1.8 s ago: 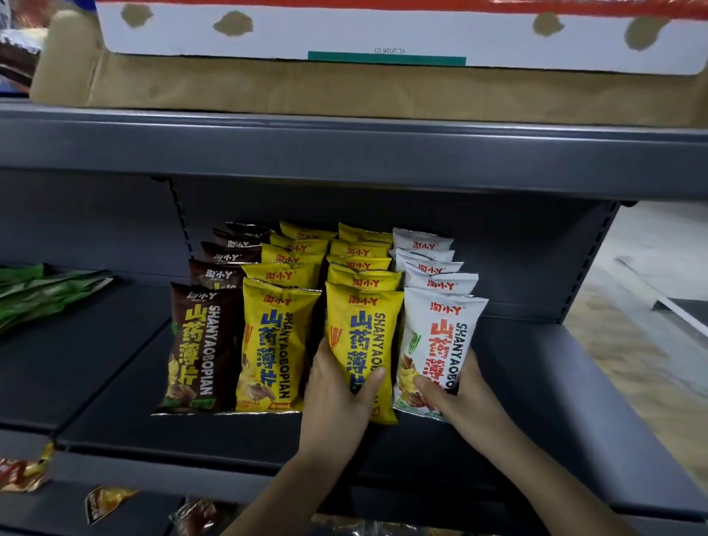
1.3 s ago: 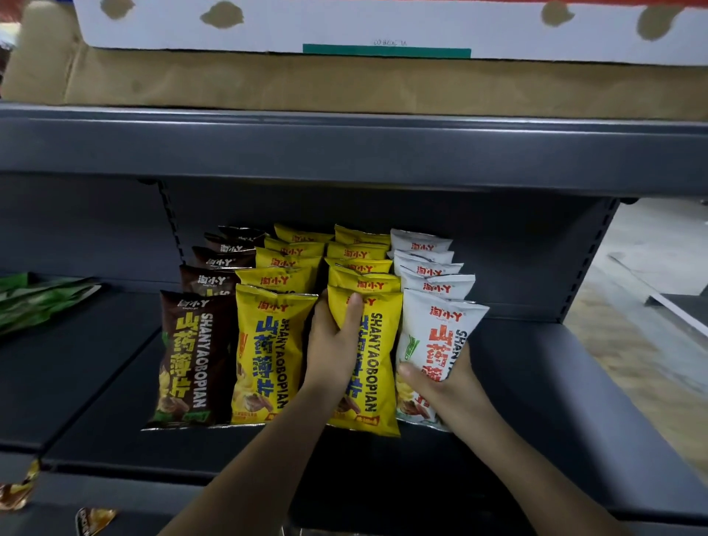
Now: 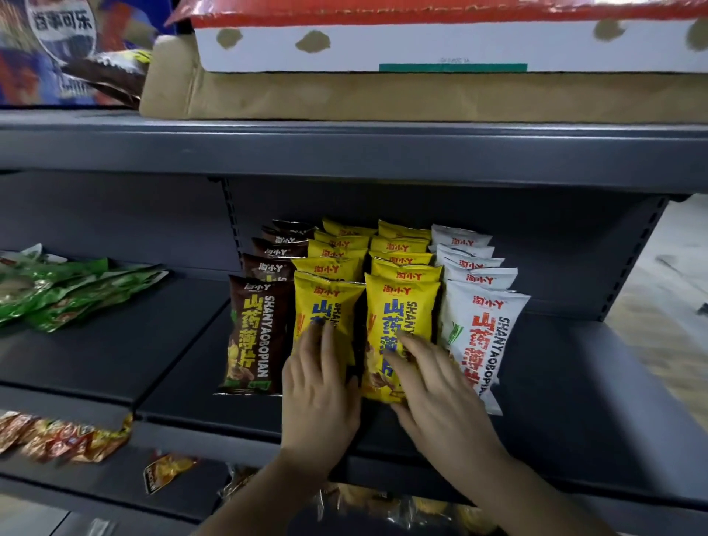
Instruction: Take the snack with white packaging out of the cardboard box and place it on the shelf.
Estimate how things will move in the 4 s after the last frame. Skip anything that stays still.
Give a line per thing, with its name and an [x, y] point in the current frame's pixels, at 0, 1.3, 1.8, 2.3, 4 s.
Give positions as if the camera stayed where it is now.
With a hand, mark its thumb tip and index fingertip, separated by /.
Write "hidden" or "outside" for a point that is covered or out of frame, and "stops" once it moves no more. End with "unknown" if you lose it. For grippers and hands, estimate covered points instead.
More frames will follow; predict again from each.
left hand: [353, 373]/[325, 326] outside outside outside outside
right hand: [392, 412]/[386, 359] outside outside outside outside

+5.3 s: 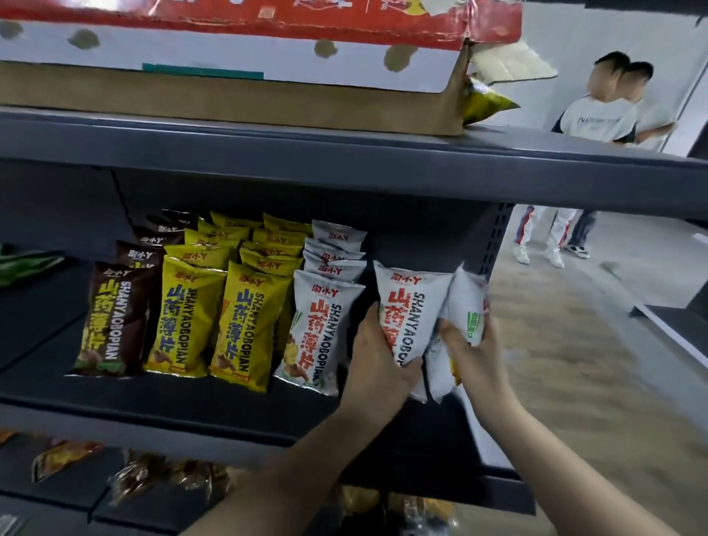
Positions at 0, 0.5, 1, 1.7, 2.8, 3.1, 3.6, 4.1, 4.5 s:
white snack bag: [406, 323] [392, 284] [395, 273] [389, 268] [394, 246] stops
white snack bag: [459, 329] [436, 298] [432, 301] [438, 299] [390, 285] stops
left hand: [420, 356]/[386, 299] [399, 302]/[368, 267] [406, 292]/[369, 284] [405, 301]/[381, 262] [391, 315]/[372, 294] [399, 318]/[374, 297] [390, 309]/[367, 274] [405, 379]/[417, 352] outside
right hand: [436, 315]/[449, 302] [419, 292]/[446, 275] [420, 293]/[437, 293] [424, 291]/[440, 294] [380, 296]/[382, 287] [383, 294]/[394, 288] [381, 296]/[386, 294] [428, 346]/[414, 335] outside

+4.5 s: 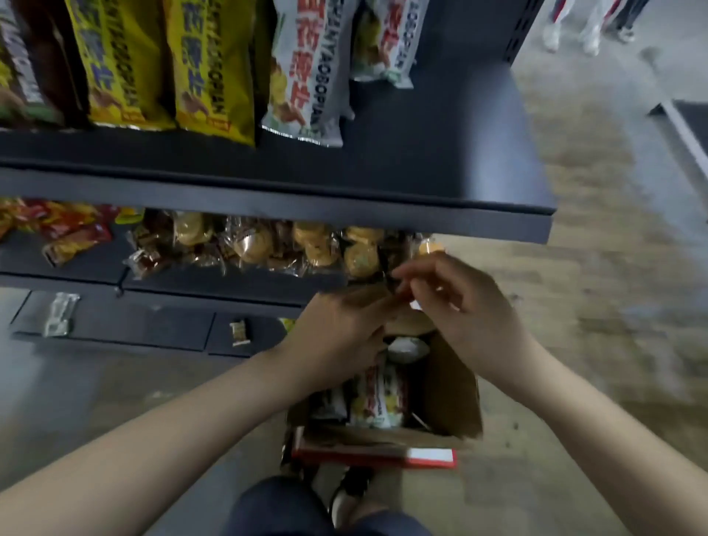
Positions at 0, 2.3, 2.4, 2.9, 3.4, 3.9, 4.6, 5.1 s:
white snack bag: [329, 400] [359, 387] [359, 377] [344, 352] [301, 303] [409, 126] outside [408, 14]
white snack bag: [378, 395] [383, 389] [388, 384] [408, 364] [395, 323] [523, 105] [480, 7] [473, 13]
left hand: [386, 312]/[408, 304] [362, 377]/[349, 370] [370, 373]/[354, 362] [355, 368]/[326, 331] [319, 330]/[277, 263] [428, 164]/[372, 86] [438, 9]/outside [430, 62]/[354, 2]
right hand: [408, 279]/[390, 275] [376, 385]/[375, 376] [377, 380]/[377, 375] [388, 364]/[393, 344] [373, 309]/[387, 274] [504, 59]/[520, 36] [452, 15]/outside [455, 14]/outside

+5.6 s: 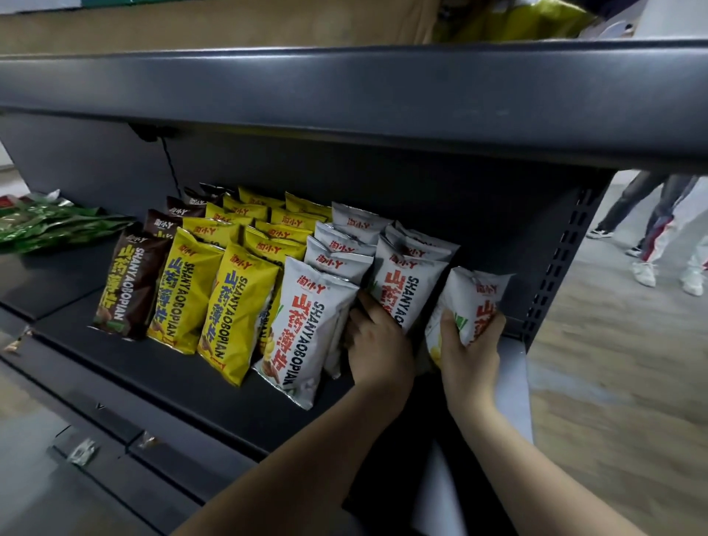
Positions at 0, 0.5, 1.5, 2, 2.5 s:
white snack bag: [400, 293] [405, 295] [411, 270] stops
white snack bag: [467, 313] [464, 317] [399, 330] [405, 320] [389, 318]
left hand: [404, 329]/[355, 288] [421, 340]/[410, 292] [387, 395]/[347, 324] [409, 378]/[362, 303] [393, 355]/[347, 310]
right hand: [451, 308]/[488, 296] [448, 309]/[470, 306] [380, 373]/[394, 346] [398, 307]/[409, 290] [363, 347]/[409, 309]

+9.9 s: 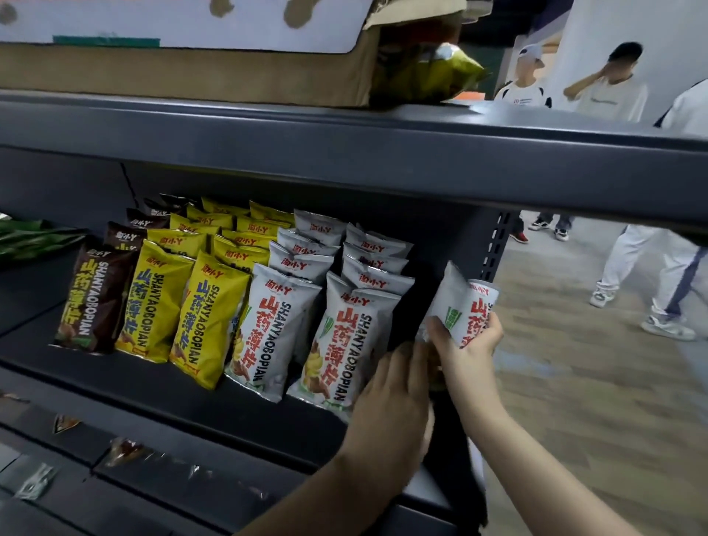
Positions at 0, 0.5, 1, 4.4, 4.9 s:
white snack bag: [457, 320] [445, 286] [438, 274] hidden hidden
left hand: [430, 414]/[422, 350] [401, 335]/[402, 343] [439, 324]/[427, 322] unknown
right hand: [429, 319]/[479, 303] [430, 294]/[440, 287] [424, 284]/[431, 297] unknown

